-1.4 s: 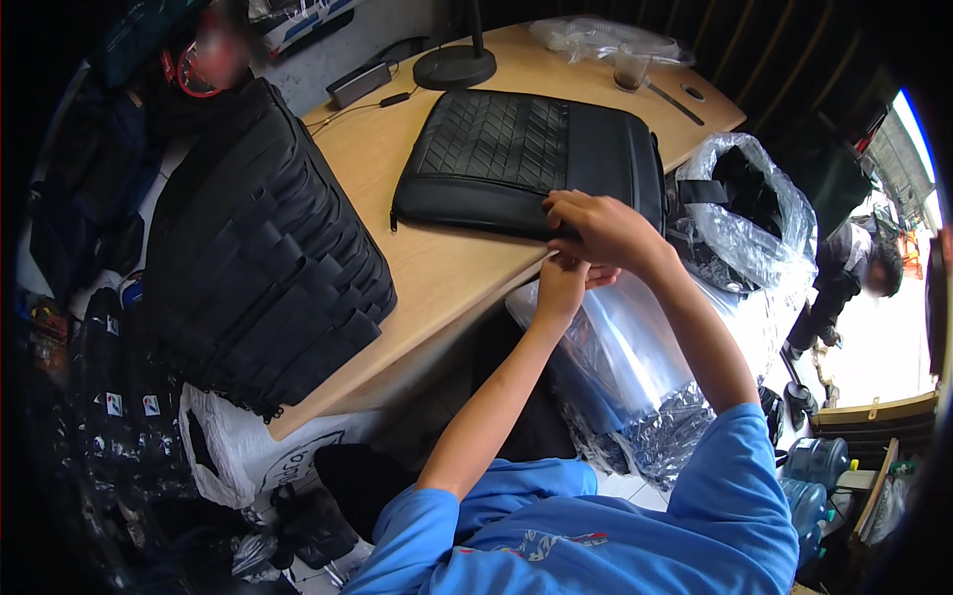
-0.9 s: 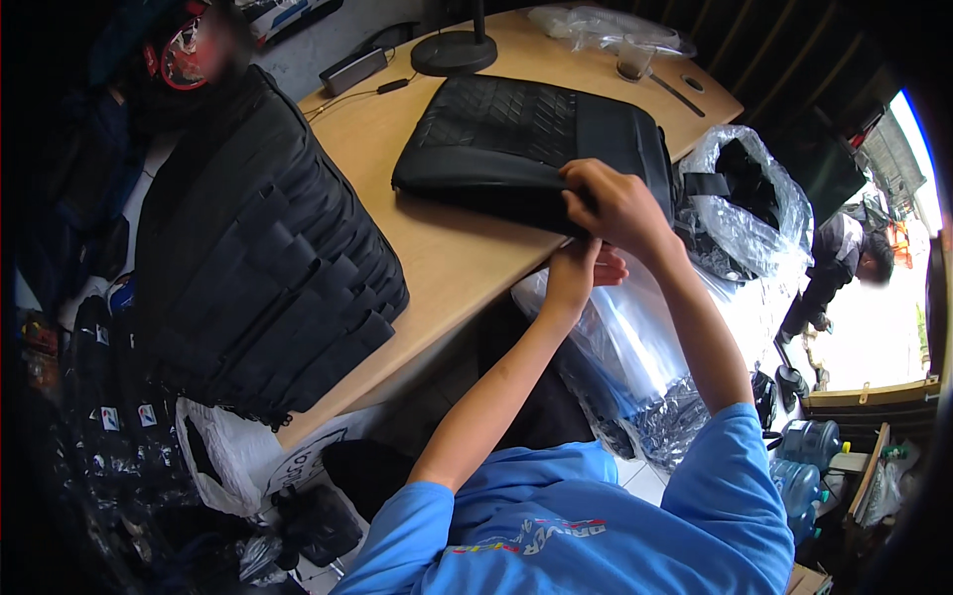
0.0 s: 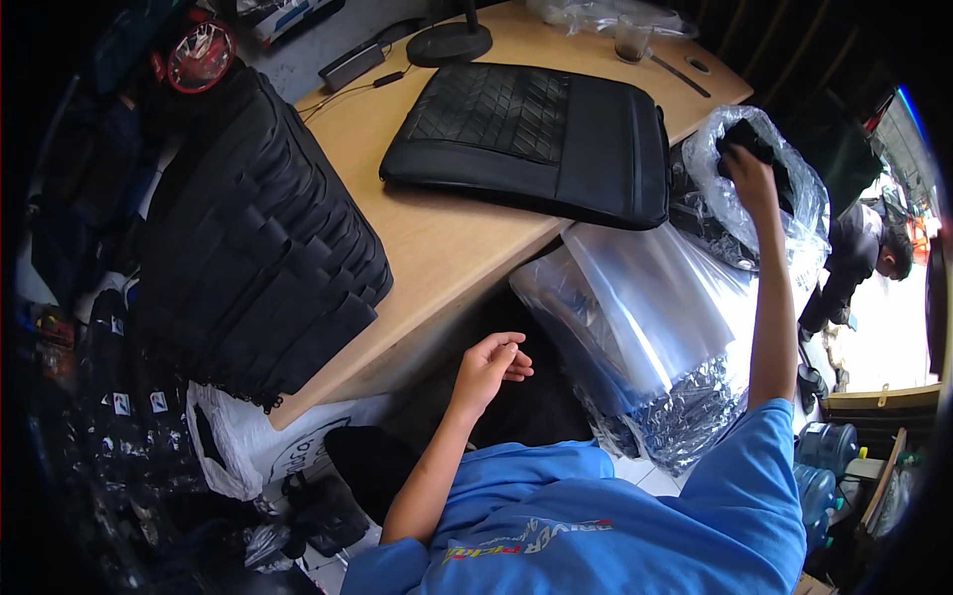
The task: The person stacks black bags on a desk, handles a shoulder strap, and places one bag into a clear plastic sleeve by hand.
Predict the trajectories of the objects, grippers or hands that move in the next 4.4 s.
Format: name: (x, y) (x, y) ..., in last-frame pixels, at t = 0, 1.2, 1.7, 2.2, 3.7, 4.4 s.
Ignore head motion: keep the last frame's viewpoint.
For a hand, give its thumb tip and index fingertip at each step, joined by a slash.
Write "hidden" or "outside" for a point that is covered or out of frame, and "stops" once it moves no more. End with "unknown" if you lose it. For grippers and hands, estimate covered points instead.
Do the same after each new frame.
black shoulder strap with metal clips: (740, 141) hidden hidden (776, 40) (129, 459) (202, 433)
left hand: (514, 340)/(523, 334) (625, 300)/(635, 294) (812, 99)/(800, 57) (726, 22)/(815, 24) (212, 456)/(135, 376) (269, 385)/(208, 334)

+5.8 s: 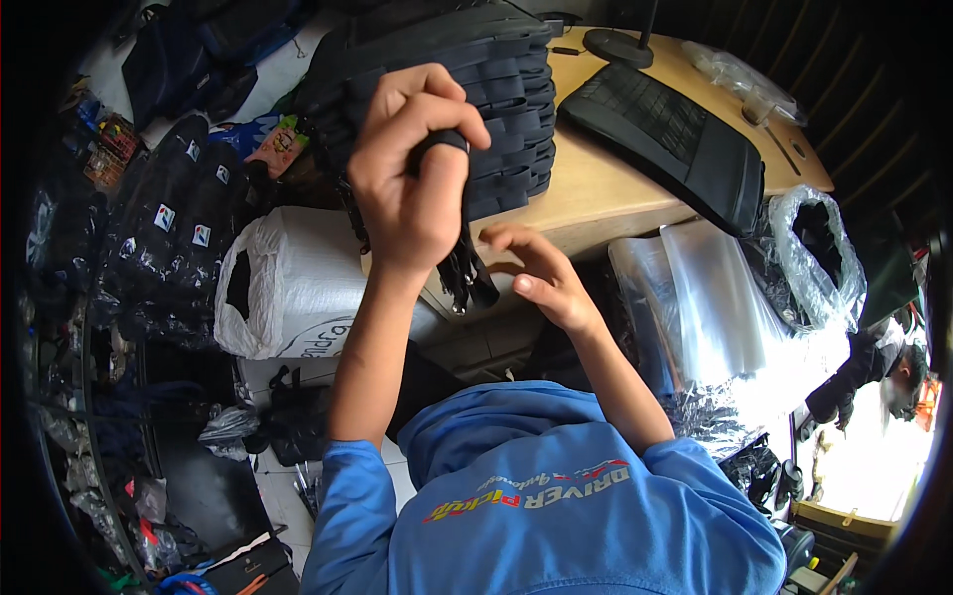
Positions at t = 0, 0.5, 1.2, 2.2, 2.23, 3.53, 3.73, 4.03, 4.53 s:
black laptop bag with chevron panel: (669, 140) (669, 140) (669, 140) (669, 140) (669, 140) (687, 154) (687, 157) (686, 159) (681, 163)
black shoulder strap with metal clips: (459, 216) (500, 228) (590, 258) (654, 259) (656, 260) hidden hidden hidden hidden
left hand: (442, 143)/(472, 130) (485, 118)/(506, 115) (598, 178)/(574, 164) (667, 193)/(664, 174) (663, 188)/(662, 169) (717, 156)/(720, 149) (717, 159)/(719, 152) (716, 174)/(717, 166) (684, 213)/(686, 203)
right hand: (511, 284)/(497, 234) (495, 269)/(478, 238) (609, 298)/(588, 285) (666, 270)/(647, 274) (670, 270)/(652, 273) (695, 106)/(689, 100) (717, 112)/(711, 105) (709, 120)/(701, 112) (763, 248)/(763, 240)

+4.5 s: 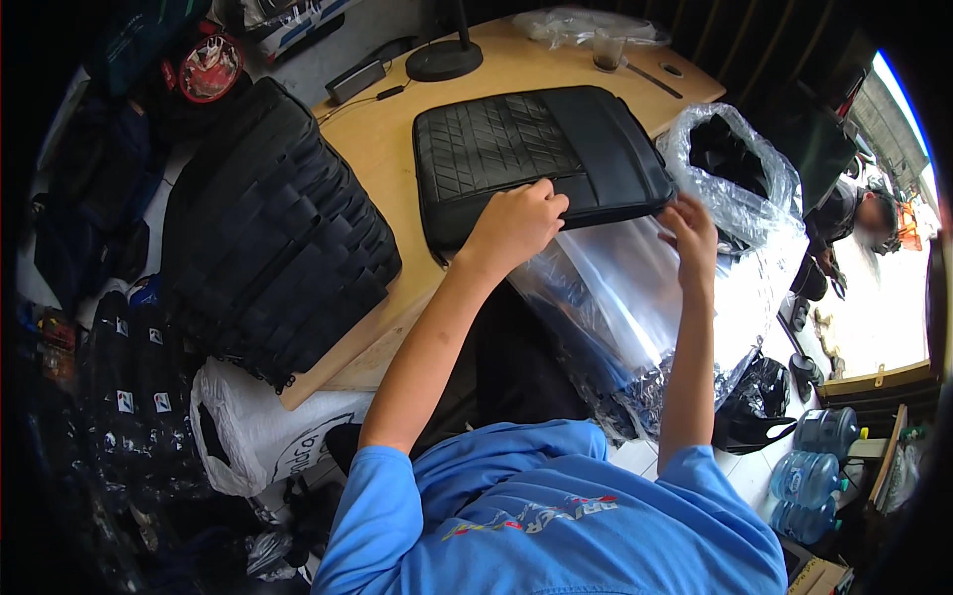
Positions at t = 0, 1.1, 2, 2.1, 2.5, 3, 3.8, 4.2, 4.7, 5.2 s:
black laptop bag with chevron panel: (539, 161) (532, 162) (529, 166) (532, 163) (513, 170) (533, 161) stops
left hand: (560, 215)/(558, 203) (660, 182)/(657, 179) (668, 175)/(659, 173) (670, 173)/(661, 172) (661, 141)/(657, 136) (565, 246)/(560, 235) (501, 274)/(492, 284) (494, 276)/(486, 290) (486, 273)/(480, 283) (505, 269)/(487, 262)
right hand: (667, 203)/(665, 193) (671, 187)/(670, 187) (667, 205)/(667, 195) (663, 208)/(663, 199) (578, 244)/(578, 233) (579, 232)/(572, 227) (605, 181)/(600, 197) (610, 177)/(606, 190) (611, 179)/(607, 197) (560, 210)/(553, 230)

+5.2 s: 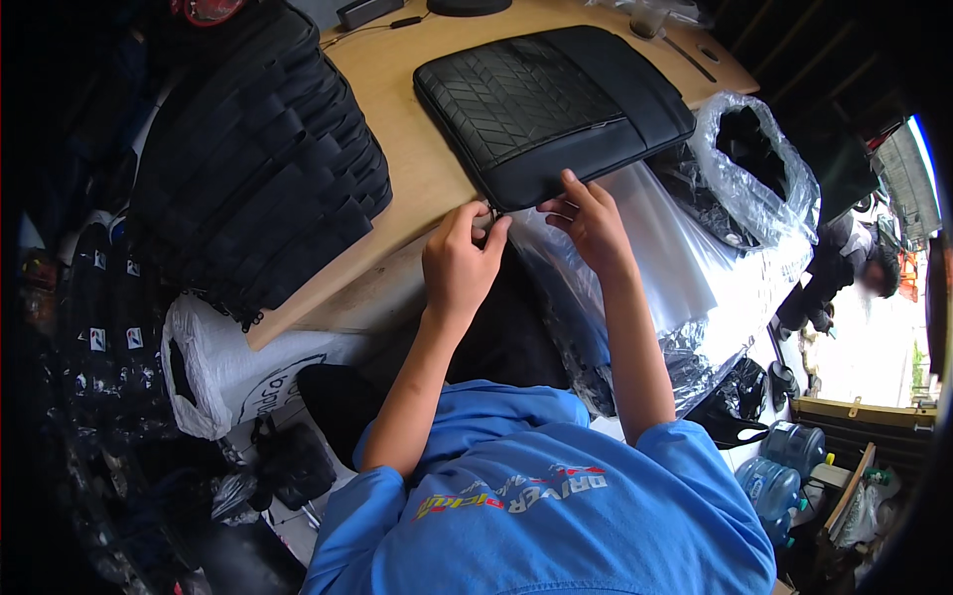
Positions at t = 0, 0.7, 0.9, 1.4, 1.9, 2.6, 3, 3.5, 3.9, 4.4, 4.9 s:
black laptop bag with chevron panel: (554, 112) (554, 112) (556, 96) (559, 81) stops
clear plastic sleeve: hidden hidden (589, 264) (591, 266) (588, 266) (595, 266) (594, 266) (607, 276) (622, 259) (744, 180) (611, 231)
left hand: (504, 218)/(485, 207) (497, 211)/(483, 198) (490, 186)/(473, 176) (522, 225)/(519, 215) (533, 252)/(533, 253) (584, 253)/(571, 265) (572, 249)/(566, 263) (560, 256)/(553, 272) (532, 259)/(536, 272) (609, 247)/(606, 225) (636, 205)/(651, 223)
right hand: (572, 164)/(561, 184) (596, 157)/(574, 170) (627, 198)/(625, 197) (598, 291)/(613, 266) (611, 273)/(612, 266) (579, 288)/(596, 254) (597, 275)/(596, 264) (664, 243)/(656, 233) (739, 222)/(733, 208) (791, 162)/(788, 151) (639, 251)/(637, 237)

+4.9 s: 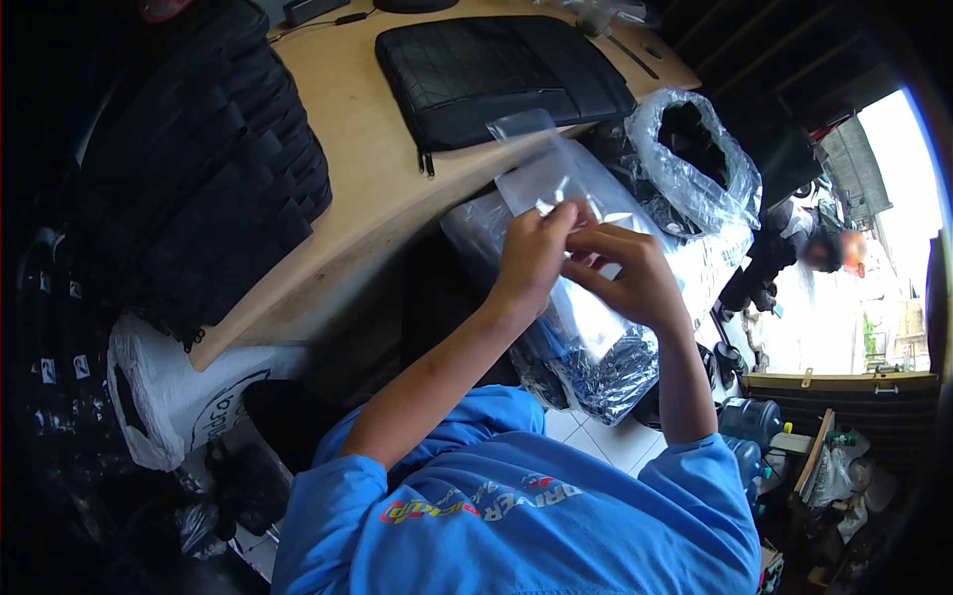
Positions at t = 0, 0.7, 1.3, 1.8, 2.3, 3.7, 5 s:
black laptop bag with chevron panel: (500, 76) (500, 76) (500, 76) (500, 76) (500, 76) (511, 81) (760, 193)
clear plastic sleeve: (561, 223) (627, 207) (634, 260) (386, 326) (312, 448) (437, 319) hidden
left hand: (586, 197)/(600, 214) (629, 165)/(643, 167) (565, 214)/(591, 199) (179, 377)/(208, 367) (157, 426)/(195, 420) (504, 320)/(505, 285) unknown
right hand: (589, 243)/(586, 229) (613, 308)/(611, 303) (588, 239)/(602, 216) (595, 226)/(619, 201) (605, 204)/(614, 191) (624, 61)/(644, 72) (822, 268)/(826, 257)

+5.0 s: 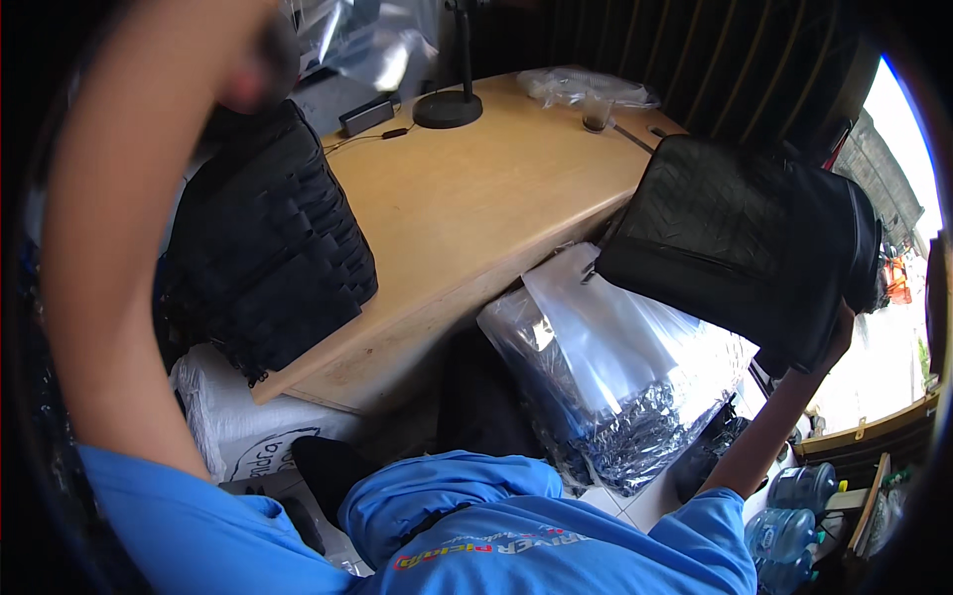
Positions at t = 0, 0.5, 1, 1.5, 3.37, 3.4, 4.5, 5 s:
black laptop bag with chevron panel: (740, 245) (702, 327) (669, 358) (629, 321) (612, 312) (610, 312) (616, 296) (607, 294)
clear plastic sleeve: hidden (476, 165) (463, 186) (467, 187) (454, 186) (453, 186) (453, 198) (450, 197)
right hand: (828, 301)/(831, 288) (792, 367)/(784, 348) (767, 399)/(756, 374) (725, 361)/(706, 338) (708, 352)/(697, 348) (706, 353)/(695, 349) (712, 336)/(701, 335) (700, 342)/(686, 340)

